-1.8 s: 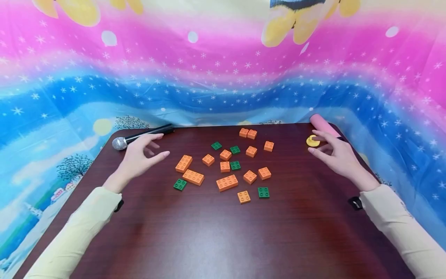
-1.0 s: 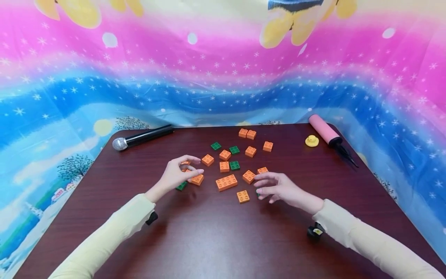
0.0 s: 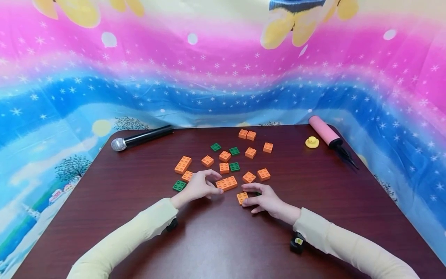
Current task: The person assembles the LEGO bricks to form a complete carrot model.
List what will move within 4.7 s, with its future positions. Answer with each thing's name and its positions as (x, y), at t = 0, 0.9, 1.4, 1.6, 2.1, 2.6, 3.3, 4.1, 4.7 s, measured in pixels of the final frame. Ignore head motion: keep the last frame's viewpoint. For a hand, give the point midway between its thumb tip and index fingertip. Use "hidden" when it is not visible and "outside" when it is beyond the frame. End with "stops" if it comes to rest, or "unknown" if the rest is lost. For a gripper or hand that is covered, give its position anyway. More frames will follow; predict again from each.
long orange 2x4 LEGO brick: (226, 184) (226, 183) (220, 183) (218, 182) (220, 183) (226, 186) (236, 192) stops
left hand: (219, 184) (219, 186) (213, 185) (211, 183) (213, 185) (219, 188) (229, 194) stops

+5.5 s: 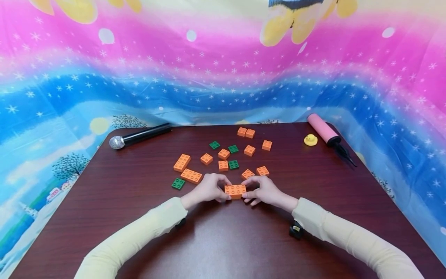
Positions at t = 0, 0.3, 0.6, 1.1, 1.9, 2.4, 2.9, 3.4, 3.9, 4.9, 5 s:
long orange 2x4 LEGO brick: (192, 176) (192, 176) (192, 176) (192, 176) (192, 176) (192, 176) (192, 176) (194, 178) (196, 177) (242, 184) (244, 185)
left hand: (228, 193) (228, 193) (228, 192) (228, 193) (229, 193) (220, 185) (190, 174) (186, 174) (188, 175) (230, 182) (232, 184)

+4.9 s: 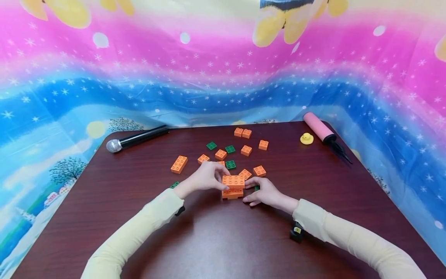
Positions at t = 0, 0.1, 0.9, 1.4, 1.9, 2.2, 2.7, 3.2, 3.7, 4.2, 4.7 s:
long orange 2x4 LEGO brick: (233, 182) (236, 183) (241, 185) stops
left hand: (226, 182) (229, 183) (234, 187) stops

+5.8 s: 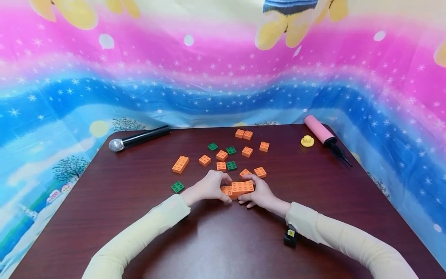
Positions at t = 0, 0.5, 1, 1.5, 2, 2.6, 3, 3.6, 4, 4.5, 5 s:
long orange 2x4 LEGO brick: (180, 164) (180, 164) (180, 164) (180, 164) (180, 164) (180, 163) (183, 165) (208, 182) (214, 187) (217, 188) (219, 188)
left hand: (229, 191) (223, 193) (223, 193) (223, 193) (195, 162) (175, 167) (177, 169) (203, 183) (209, 189) (213, 189) (215, 190)

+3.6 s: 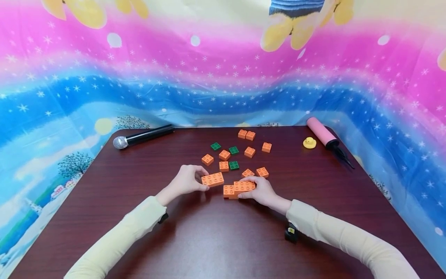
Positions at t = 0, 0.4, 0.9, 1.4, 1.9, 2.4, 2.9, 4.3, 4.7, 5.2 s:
long orange 2x4 LEGO brick: (213, 180) (219, 185) (222, 186) stops
left hand: (206, 182) (213, 188) (216, 188) (218, 189) stops

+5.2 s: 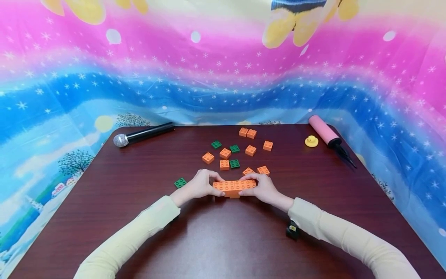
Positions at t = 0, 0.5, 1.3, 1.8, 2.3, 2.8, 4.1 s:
square orange 2x2 LEGO brick: (208, 157) (208, 157) (208, 157) (209, 157) (208, 158) (212, 160) (219, 182)
left hand: (222, 188) (222, 188) (206, 158) (206, 158) (205, 159) (209, 162) (217, 184)

